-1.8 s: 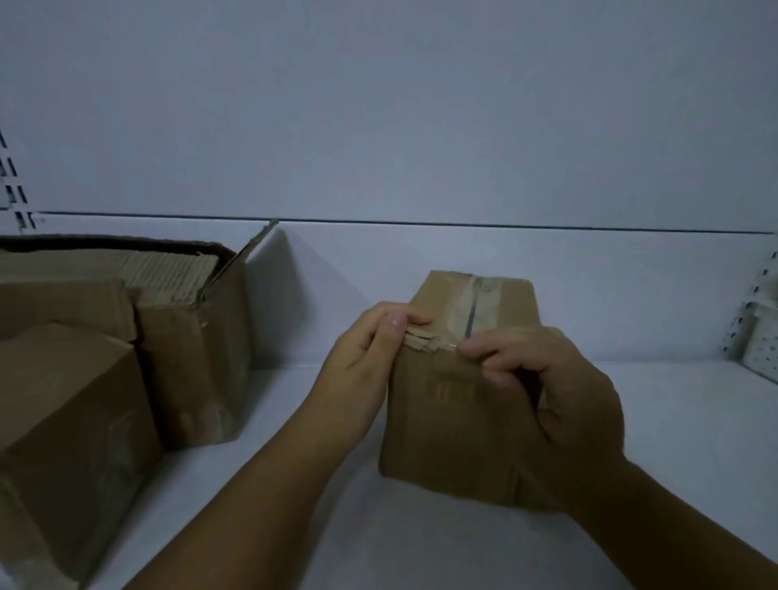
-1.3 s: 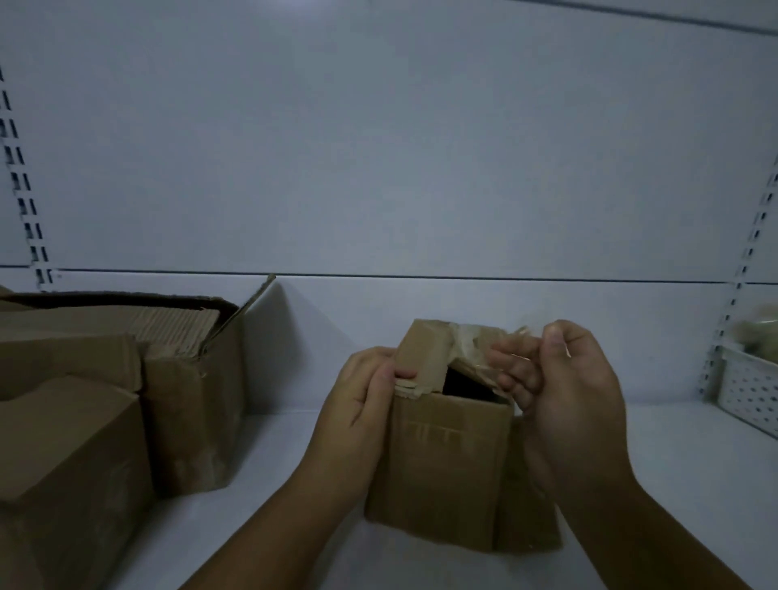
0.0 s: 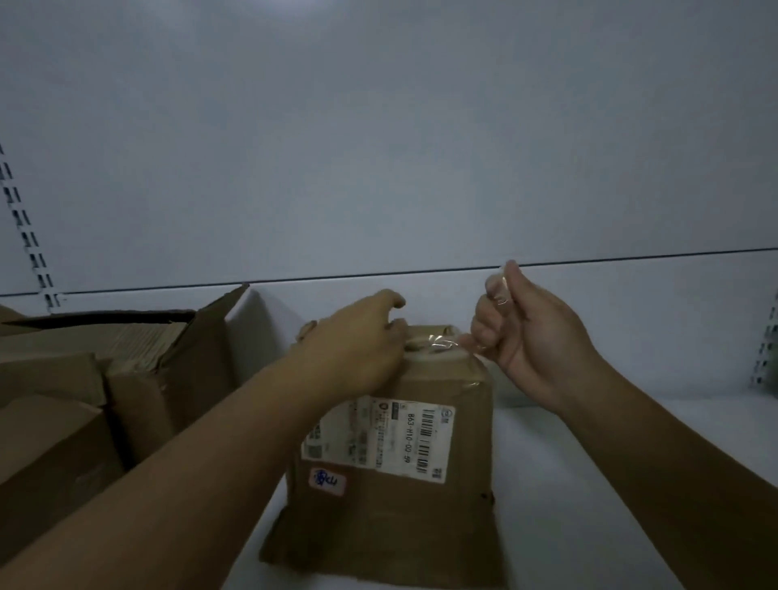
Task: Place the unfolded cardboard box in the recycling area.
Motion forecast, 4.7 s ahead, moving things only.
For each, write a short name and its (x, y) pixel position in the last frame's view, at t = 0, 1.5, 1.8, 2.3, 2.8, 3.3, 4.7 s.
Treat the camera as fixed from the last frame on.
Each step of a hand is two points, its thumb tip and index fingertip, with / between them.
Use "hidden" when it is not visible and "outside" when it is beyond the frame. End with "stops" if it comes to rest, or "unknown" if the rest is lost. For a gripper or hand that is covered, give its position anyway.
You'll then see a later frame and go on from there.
small cardboard box with shipping label and red-blue sticker: (391, 453) (386, 455) (387, 452) (394, 465) (420, 472) (432, 479) hidden
strip of clear packing tape: (452, 342) (452, 380) (465, 372) (495, 365) (574, 356) (598, 425) outside
left hand: (409, 315)/(408, 298) (420, 339)/(414, 322) (421, 341)/(414, 321) (416, 347)/(432, 327) (427, 373)/(453, 348) (455, 347)/(448, 361) outside
right hand: (500, 261)/(492, 297) (455, 393)/(446, 400) (462, 374)/(457, 369) (519, 308)/(520, 314) (614, 266)/(614, 296) (537, 375)/(551, 388) outside

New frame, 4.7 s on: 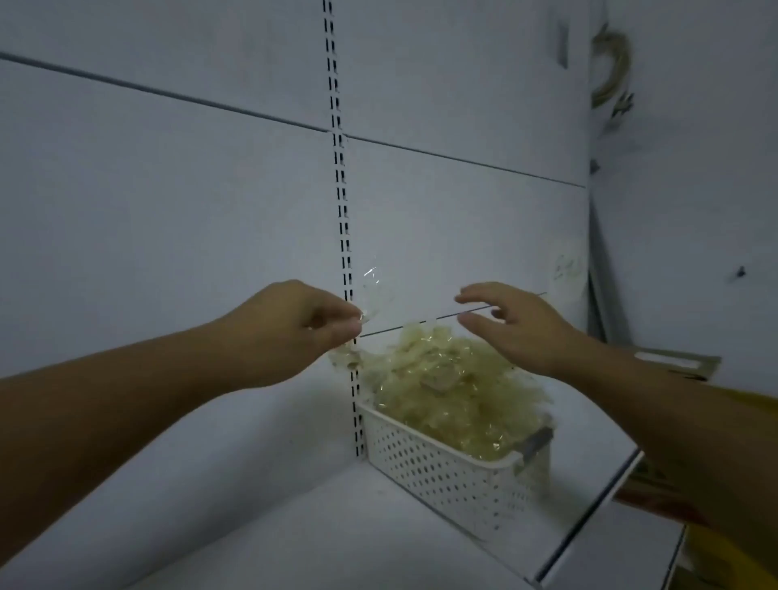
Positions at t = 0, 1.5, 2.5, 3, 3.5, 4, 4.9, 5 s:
strip of clear packing tape: (362, 314) (430, 389) hidden hidden hidden hidden hidden hidden
left hand: (360, 317)/(369, 316) (433, 391)/(428, 380) outside unknown
right hand: (455, 310)/(445, 298) (432, 400)/(417, 374) (68, 541)/(54, 505) outside unknown

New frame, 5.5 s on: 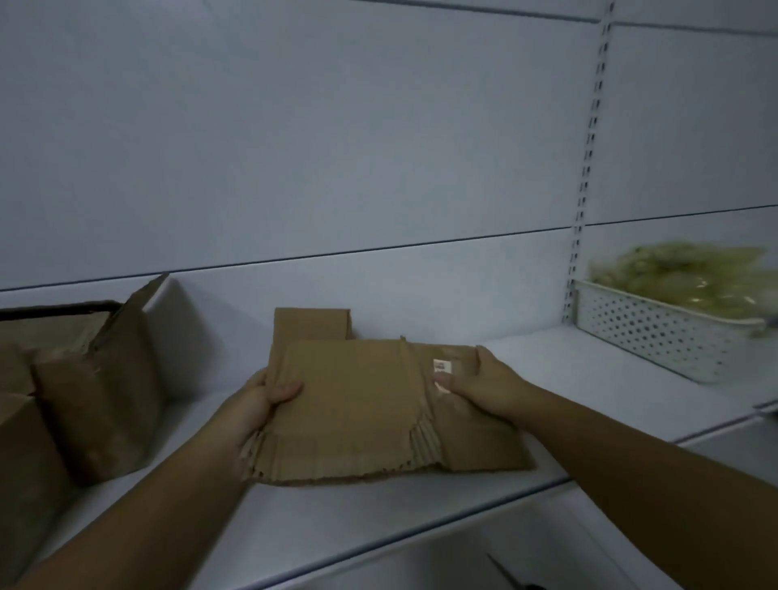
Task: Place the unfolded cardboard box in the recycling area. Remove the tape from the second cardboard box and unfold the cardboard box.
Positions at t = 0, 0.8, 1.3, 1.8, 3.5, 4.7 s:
small cardboard box with shipping label and red-blue sticker: (383, 408) outside outside outside outside hidden
left hand: (309, 379)/(309, 366) outside outside outside outside outside
right hand: (430, 372)/(445, 356) outside outside outside outside outside

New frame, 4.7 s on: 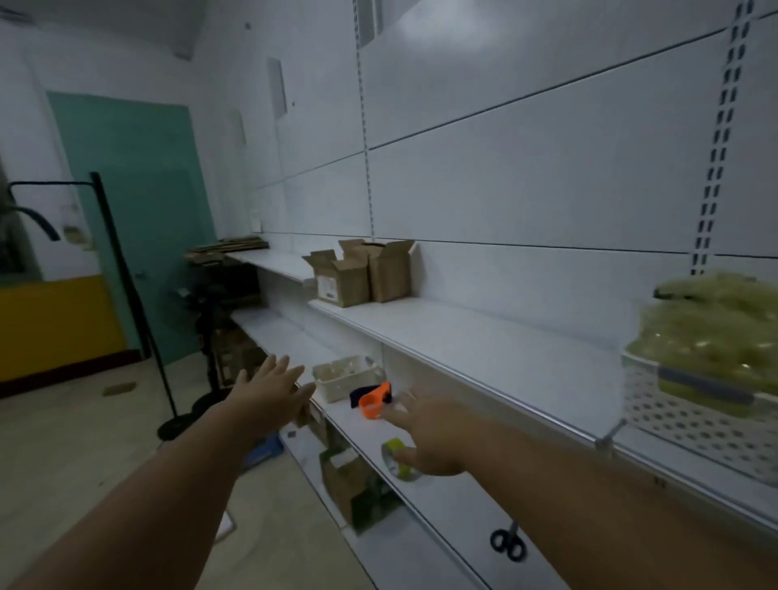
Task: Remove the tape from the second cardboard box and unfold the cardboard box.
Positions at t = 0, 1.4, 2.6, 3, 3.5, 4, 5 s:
small cardboard box with white label and pen scribbles: (340, 280) (340, 280) (349, 249) (404, 260) (409, 282) stops
strip of clear packing tape: hidden hidden hidden (403, 241) (409, 256) (410, 265) (409, 266)
left hand: (310, 385)/(308, 365) (314, 296)/(313, 290) (323, 281)/(324, 261) (362, 282)/(365, 256) (376, 289)/(386, 273) (383, 294)/(386, 270) (402, 303)/(406, 277)
right hand: (387, 446)/(377, 401) (339, 298)/(350, 283) (361, 243)/(365, 250) (438, 224)/(454, 244) (437, 256)/(443, 267) (433, 265)/(443, 276) (400, 276)/(399, 287)

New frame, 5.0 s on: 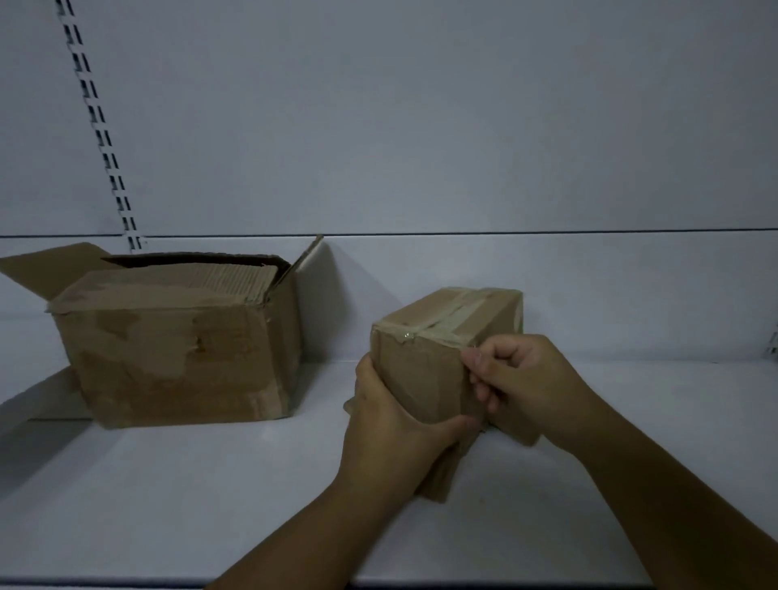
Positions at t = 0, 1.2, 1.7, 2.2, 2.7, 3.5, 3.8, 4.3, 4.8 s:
small cardboard box with white label and pen scribbles: (447, 362) (442, 376) (500, 399) (512, 412) (513, 418) (506, 410) (518, 428) (508, 417) (508, 417)
strip of clear packing tape: (447, 313) (460, 313) (543, 331) (565, 326) (571, 331) (584, 331) (594, 349) (583, 334) (588, 335)
left hand: (480, 428)/(387, 339) (499, 495)/(524, 457) (530, 356)/(518, 328) (557, 315)/(530, 302) (552, 326)/(524, 319) (546, 323)/(525, 318) (574, 339)/(570, 332) (541, 319)/(548, 322) (530, 315)/(533, 325)
right hand: (462, 353)/(470, 386) (497, 345)/(525, 291) (582, 364)/(632, 301) (553, 418)/(585, 348) (591, 373)/(585, 350) (612, 345)/(611, 355) (637, 324)/(604, 365) (602, 304)/(583, 313) (605, 294)/(582, 301)

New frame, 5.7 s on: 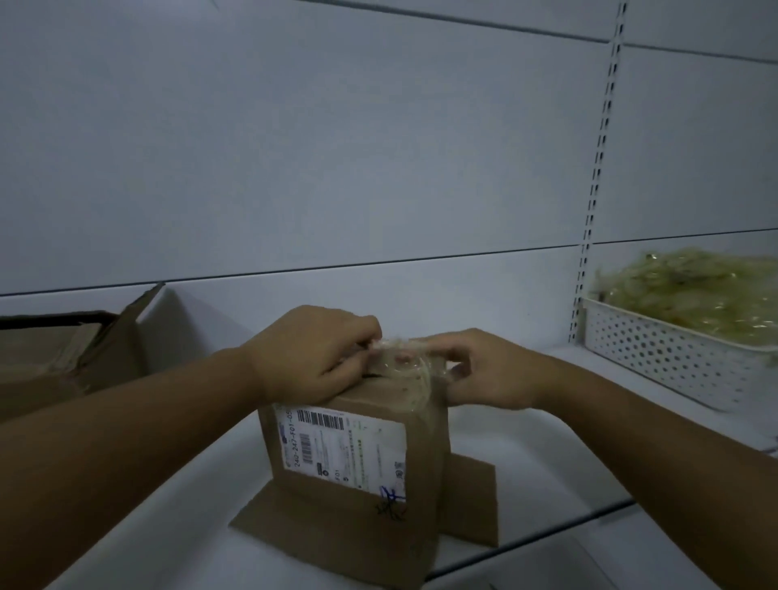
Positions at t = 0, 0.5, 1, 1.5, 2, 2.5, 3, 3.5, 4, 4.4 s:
small cardboard box with white label and pen scribbles: (359, 450) (336, 452) (323, 451) (320, 452) (320, 448) (319, 461) (379, 422) (382, 428) stops
strip of clear packing tape: (401, 361) (328, 378) (305, 379) (296, 374) (289, 371) (264, 313) (286, 373) (313, 382) (322, 364) (304, 356)
left hand: (376, 352)/(374, 353) (329, 445)/(306, 412) (284, 391)/(291, 406) (254, 371)/(275, 389) (254, 343)/(262, 368) (235, 268)/(268, 264) (318, 405)/(311, 348) (338, 375)/(361, 361) (336, 386)/(341, 388) (219, 318)/(224, 305)
right hand: (431, 392)/(394, 357) (330, 435)/(347, 391) (313, 426)/(332, 396) (315, 429)/(315, 393) (324, 440)/(312, 410) (261, 459)/(284, 405) (367, 366)/(363, 365) (339, 418)/(304, 375) (343, 417)/(324, 386) (367, 416)/(324, 368)

